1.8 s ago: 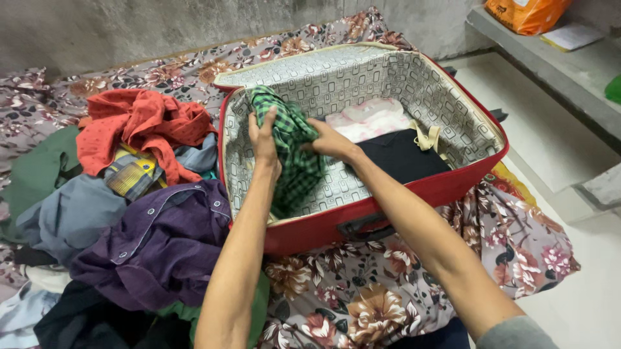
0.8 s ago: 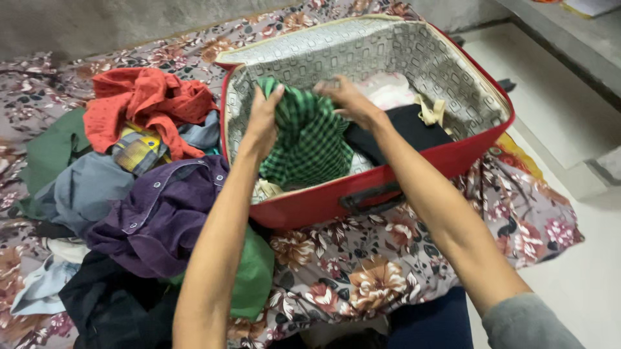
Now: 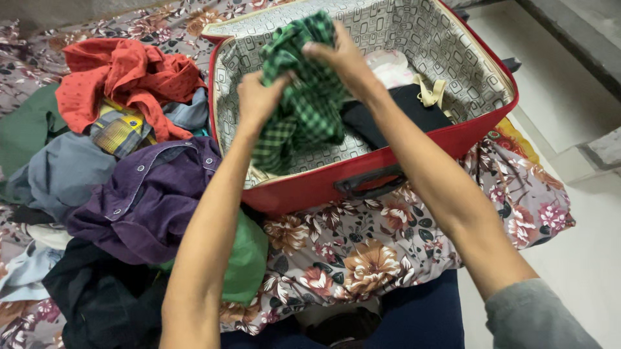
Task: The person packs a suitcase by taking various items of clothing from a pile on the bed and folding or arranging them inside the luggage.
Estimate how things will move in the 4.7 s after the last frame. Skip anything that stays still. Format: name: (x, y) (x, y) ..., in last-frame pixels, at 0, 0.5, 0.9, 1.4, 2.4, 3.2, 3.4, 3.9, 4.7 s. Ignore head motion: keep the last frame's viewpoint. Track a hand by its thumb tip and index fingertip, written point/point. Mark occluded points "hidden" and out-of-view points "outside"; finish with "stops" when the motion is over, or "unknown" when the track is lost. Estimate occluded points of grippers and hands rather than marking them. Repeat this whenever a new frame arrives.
green checked shirt: (303, 92) (293, 92) (316, 106) (281, 90) (295, 90) (314, 91) (310, 78) (286, 80) (287, 92)
left hand: (286, 76)/(277, 79) (263, 53)/(241, 35) (275, 99)/(249, 59) (259, 49)/(245, 44) (248, 41)/(264, 40) (310, 81)/(261, 70) (285, 56)/(274, 69) (217, 42)/(212, 64) (246, 51)/(271, 46)
right hand: (307, 55)/(318, 22) (320, 55)/(317, 71) (322, 54)/(312, 68) (294, 110)/(299, 77) (312, 67)/(335, 62) (316, 31)/(306, 37) (301, 16)/outside (334, 30)/(329, 30) (308, 118)/(304, 87)

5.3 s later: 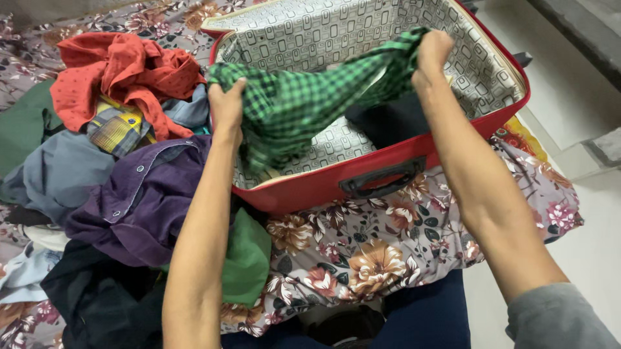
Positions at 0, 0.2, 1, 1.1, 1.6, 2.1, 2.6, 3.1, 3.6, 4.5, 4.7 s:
green checked shirt: (301, 102) (312, 106) (330, 118) (327, 121) (323, 124) (325, 124) (316, 117) (319, 127) stops
left hand: (243, 80)/(235, 75) (239, 80)/(236, 80) (324, 116)/(308, 102) (328, 121)/(301, 102) (296, 114)/(294, 113) (314, 122)/(292, 99) (276, 98)/(270, 84) (287, 96)/(275, 100) (286, 106)/(281, 95) (311, 126)/(281, 83) (311, 122)/(269, 87)
right hand: (426, 35)/(422, 32) (415, 63)/(417, 52) (331, 122)/(325, 114) (336, 111)/(328, 106) (322, 133)/(329, 88) (337, 111)/(329, 90) (312, 122)/(333, 76) (327, 94)/(326, 92) (326, 121)/(326, 88) (324, 83)/(321, 78) (315, 108)/(308, 80)

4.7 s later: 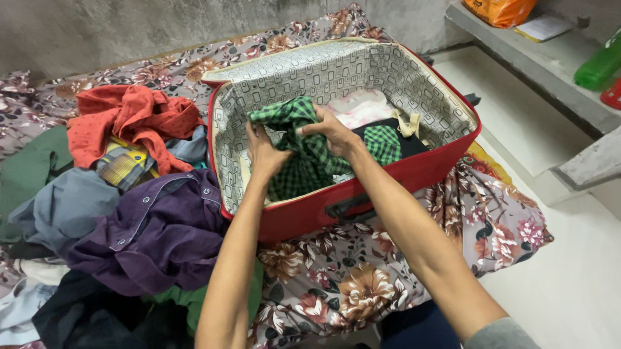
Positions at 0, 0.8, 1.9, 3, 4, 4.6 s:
green checked shirt: (306, 147) (296, 146) (291, 135) (306, 127) (280, 139) (317, 127)
left hand: (297, 147)/(260, 118) (238, 105)/(248, 103) (259, 111)/(232, 96) (270, 141)/(264, 131) (232, 83)/(251, 85) (286, 124)/(279, 99)
right hand: (301, 133)/(294, 110) (324, 135)/(334, 100) (309, 109)/(312, 103) (327, 76)/(325, 84) (286, 133)/(292, 113) (311, 69)/(307, 56)

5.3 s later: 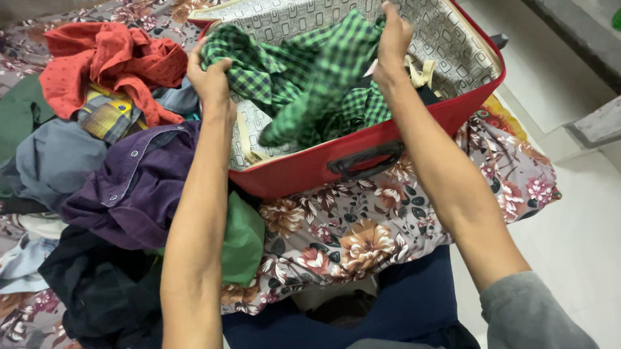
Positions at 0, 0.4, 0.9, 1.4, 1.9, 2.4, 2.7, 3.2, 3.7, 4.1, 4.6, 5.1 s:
green checked shirt: (306, 82) (298, 106) (317, 75) (308, 83) (299, 93) (292, 98) (274, 81) (282, 74) (327, 80) (311, 86) (302, 86) (286, 99)
left hand: (229, 62)/(212, 36) (267, 70)/(261, 34) (303, 114)/(284, 84) (261, 78)/(240, 62) (262, 68)/(266, 81) (258, 74)/(256, 59) (246, 36)/(245, 18) (225, 25)/(249, 17) (218, 67)/(221, 75) (308, 87)/(296, 105) (267, 73)/(265, 59) (248, 65)/(252, 55)
right hand: (380, 7)/(374, 20) (315, 110)/(320, 64) (322, 30)/(316, 37) (364, 11)/(383, 27) (336, 45)/(336, 55) (310, 73)/(311, 73) (301, 88)/(289, 53) (319, 40)/(313, 40) (367, 3)/(369, 6) (315, 22)/(323, 13) (316, 62)/(326, 29) (305, 113)/(308, 59)

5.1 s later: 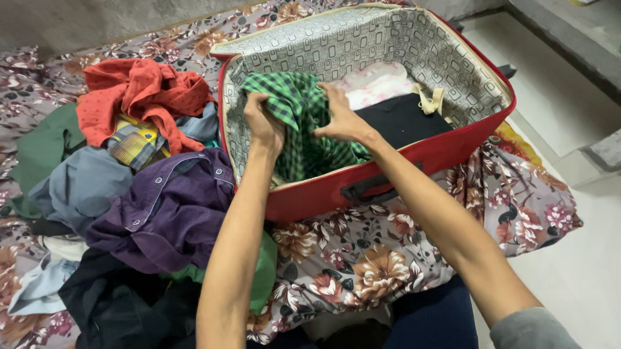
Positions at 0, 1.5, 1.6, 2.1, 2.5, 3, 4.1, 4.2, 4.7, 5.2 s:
green checked shirt: (299, 124) (309, 128) (307, 124) (297, 113) (302, 111) (312, 126) (314, 121) (305, 122) (296, 121) (312, 117)
left hand: (265, 92)/(269, 83) (310, 128)/(313, 134) (305, 123)/(311, 125) (244, 87)/(278, 72) (260, 92)/(277, 87) (298, 149)/(274, 131) (282, 124)/(278, 126) (273, 120)/(275, 129) (266, 112)/(274, 107) (321, 144)/(313, 130)
right hand: (317, 137)/(321, 87) (333, 88)/(333, 90) (332, 82)/(333, 90) (331, 114)/(320, 83) (340, 86)/(327, 94) (352, 65)/(333, 75) (346, 93)/(331, 88) (339, 107)/(323, 84) (323, 118)/(320, 102) (331, 79)/(313, 91)

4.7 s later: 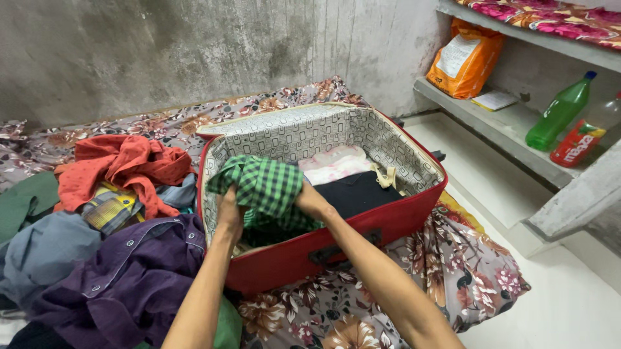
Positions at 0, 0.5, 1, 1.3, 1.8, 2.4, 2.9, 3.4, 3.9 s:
green checked shirt: (264, 194) (279, 191) (282, 190) (285, 194) (268, 200) (270, 198) (268, 196) (278, 195) (277, 197)
left hand: (237, 185)/(245, 181) (286, 215)/(280, 202) (283, 215)/(278, 203) (277, 211)/(275, 203) (236, 182)/(250, 187) (244, 183)/(255, 191) (243, 183)/(257, 186) (275, 211)/(263, 196) (250, 196)/(253, 190)
right hand: (289, 192)/(286, 178) (295, 160)/(280, 169) (298, 161)/(282, 170) (298, 160)/(284, 172) (293, 174)/(291, 175) (286, 179)/(278, 188) (278, 192)/(275, 192) (286, 191)/(284, 190) (283, 184)/(282, 183)

